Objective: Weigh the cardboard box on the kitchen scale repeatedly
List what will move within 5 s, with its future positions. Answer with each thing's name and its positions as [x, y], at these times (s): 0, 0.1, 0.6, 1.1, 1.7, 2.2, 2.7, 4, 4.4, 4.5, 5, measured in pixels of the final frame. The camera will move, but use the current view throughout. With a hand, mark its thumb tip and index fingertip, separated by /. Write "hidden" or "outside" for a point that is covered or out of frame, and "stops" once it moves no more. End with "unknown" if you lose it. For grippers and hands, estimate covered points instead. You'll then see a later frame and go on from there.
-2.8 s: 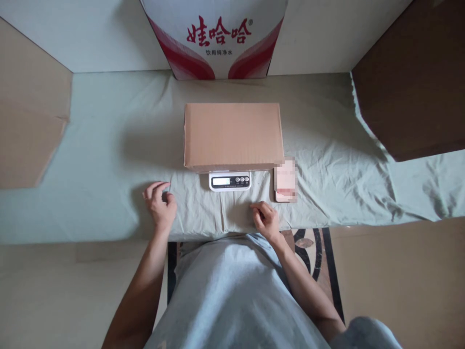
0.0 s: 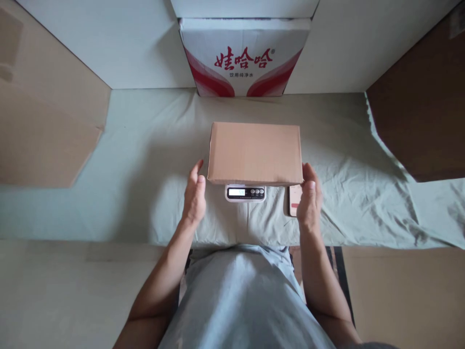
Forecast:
brown cardboard box: [255, 153] [255, 153] [255, 153] [255, 153] [256, 154] [260, 117] [255, 108] [252, 116] stops
left hand: [200, 176]/[202, 161] [193, 180]/[197, 169] [180, 214]/[178, 220] [185, 208]/[186, 213] [209, 175]/[208, 165] [211, 135]/[210, 130] [217, 115]/[214, 115] [220, 200]/[222, 186] [215, 202]/[217, 187] [211, 193]/[213, 179] [212, 122]/[211, 118]
right hand: [311, 182]/[306, 165] [321, 190]/[318, 170] [326, 210]/[315, 215] [319, 207]/[313, 205] [299, 175]/[295, 166] [305, 140]/[298, 132] [294, 117]/[286, 116] [266, 204]/[268, 188] [269, 206]/[270, 191] [278, 198]/[278, 184] [296, 138]/[301, 129]

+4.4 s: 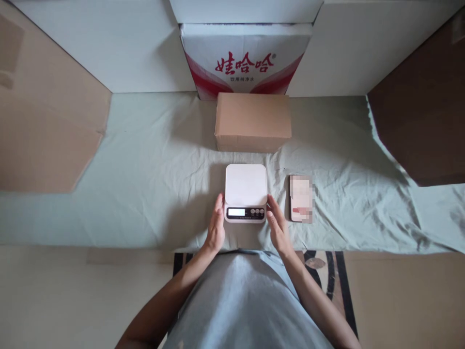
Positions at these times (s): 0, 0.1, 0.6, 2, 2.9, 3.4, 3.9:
left hand: [216, 207]/[218, 192] [211, 199]/[214, 183] [213, 127]/[212, 122] [191, 181]/[190, 174] [216, 135]/[212, 128] [200, 169]/[202, 161] [210, 210]/[217, 204]
right hand: [270, 211]/[271, 196] [279, 203]/[279, 189] [297, 144]/[302, 134] [261, 227]/[253, 214] [269, 212]/[260, 203] [264, 224]/[255, 211] [269, 226]/[262, 212]

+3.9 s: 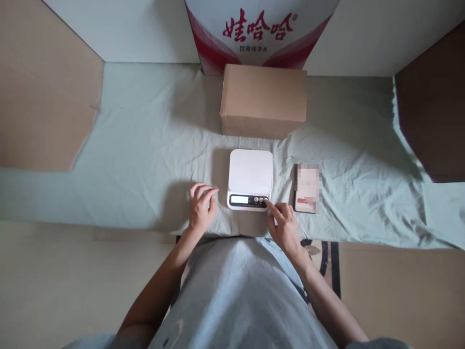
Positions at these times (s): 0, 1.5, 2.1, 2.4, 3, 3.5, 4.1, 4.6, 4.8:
brown cardboard box: [264, 100] [264, 100] [270, 139] [263, 157] stops
left hand: [212, 197]/[220, 191] [216, 108]/[219, 111] [206, 165]/[210, 163] [208, 181]/[211, 173] [176, 185]/[180, 179] [165, 197]/[162, 201] [166, 195]/[167, 197] [185, 188]/[177, 169] [202, 192]/[194, 169]
right hand: [272, 215]/[265, 201] [316, 116]/[311, 111] [330, 178]/[316, 165] [313, 191]/[305, 176] [347, 198]/[331, 186] [344, 204]/[329, 202] [344, 204]/[330, 201] [331, 202]/[345, 183] [316, 202]/[317, 181]

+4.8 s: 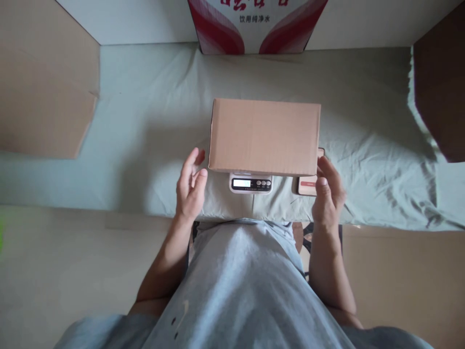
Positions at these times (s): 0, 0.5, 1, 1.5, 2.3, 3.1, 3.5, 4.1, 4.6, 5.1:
brown cardboard box: [264, 137] [269, 130] [268, 80] [261, 91] [261, 92] [261, 92] [261, 92] [261, 92] [275, 81] [264, 131]
left hand: [204, 171]/[195, 149] [213, 164]/[212, 146] [214, 103]/[213, 93] [216, 109]/[217, 103] [170, 184]/[164, 189] [175, 181]/[174, 185] [188, 164]/[190, 165] [214, 113]/[215, 98] [200, 126]/[203, 95] [207, 167]/[204, 143]
right hand: [321, 178]/[322, 158] [322, 166]/[314, 152] [315, 116]/[303, 109] [305, 112]/[294, 110] [363, 192]/[345, 212] [355, 186]/[338, 204] [335, 172]/[319, 173] [307, 125]/[305, 109] [341, 151]/[341, 114] [321, 186]/[320, 156]

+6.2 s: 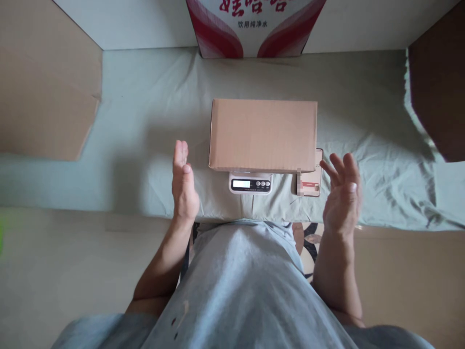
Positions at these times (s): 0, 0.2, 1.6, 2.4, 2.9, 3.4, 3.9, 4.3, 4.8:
brown cardboard box: [263, 135] [263, 135] [263, 135] [273, 82] [261, 87] [259, 93] stops
smartphone: [310, 177] [310, 177] [310, 177] [310, 177] [310, 177] [310, 177] [310, 167] [311, 169] [327, 155]
left hand: [185, 167]/[182, 141] [184, 167]/[179, 141] [194, 168]/[189, 143] [201, 122]/[208, 100] [210, 107]/[215, 98] [207, 113]/[209, 103] [197, 130]/[197, 117] stops
right hand: [347, 186]/[348, 156] [348, 186]/[347, 156] [334, 182]/[333, 154] [331, 143]/[334, 112] [306, 119]/[307, 100] [304, 139]/[320, 121] [296, 177]/[328, 160] [296, 177]/[326, 160] [313, 162]/[343, 148]

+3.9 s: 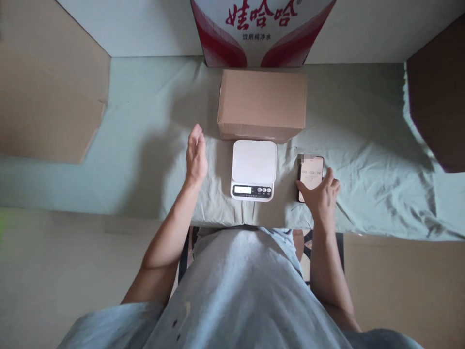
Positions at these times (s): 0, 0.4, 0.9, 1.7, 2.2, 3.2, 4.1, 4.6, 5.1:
brown cardboard box: [262, 104] [262, 104] [262, 104] [262, 103] [272, 131] [266, 150] [266, 150] [267, 151] [280, 91]
smartphone: [311, 176] [312, 177] [328, 164] [353, 161] stops
left hand: [201, 137]/[201, 124] [200, 138]/[201, 125] [201, 138]/[200, 125] [219, 118]/[222, 112] [205, 156]/[214, 147] [183, 168]/[184, 154] [191, 172]/[193, 159] [212, 176]/[215, 162] [221, 111]/[219, 103]
right hand: [297, 184]/[329, 168] [297, 184]/[326, 168] [314, 169]/[343, 156] [301, 122]/[298, 111] [322, 171]/[324, 146] [351, 187]/[344, 168] [345, 190]/[336, 172] [317, 182]/[313, 166] unknown

